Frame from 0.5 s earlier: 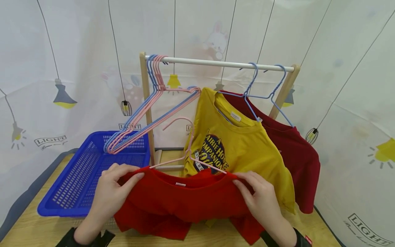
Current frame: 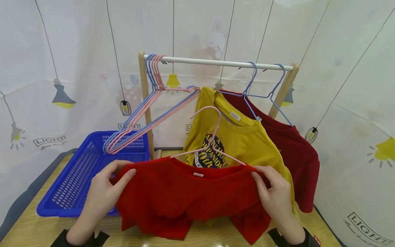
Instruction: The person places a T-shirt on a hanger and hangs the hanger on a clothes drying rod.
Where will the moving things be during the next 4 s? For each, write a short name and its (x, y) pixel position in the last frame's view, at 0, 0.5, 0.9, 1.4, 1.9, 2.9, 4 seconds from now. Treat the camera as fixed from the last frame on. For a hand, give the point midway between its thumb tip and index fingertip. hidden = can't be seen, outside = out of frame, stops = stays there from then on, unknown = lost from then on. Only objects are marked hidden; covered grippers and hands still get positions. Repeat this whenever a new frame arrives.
red T-shirt: (193, 196) (197, 191) (204, 190) (208, 183) (217, 171) (219, 155) hidden
pink plastic hanger: (210, 145) (226, 136) (228, 134) (233, 129) (240, 118) (235, 92) hidden
left hand: (138, 165) (138, 166) (147, 168) (151, 173) (150, 181) (153, 193) unknown
right hand: (250, 168) (261, 164) (264, 166) (267, 165) (269, 157) (265, 126) unknown

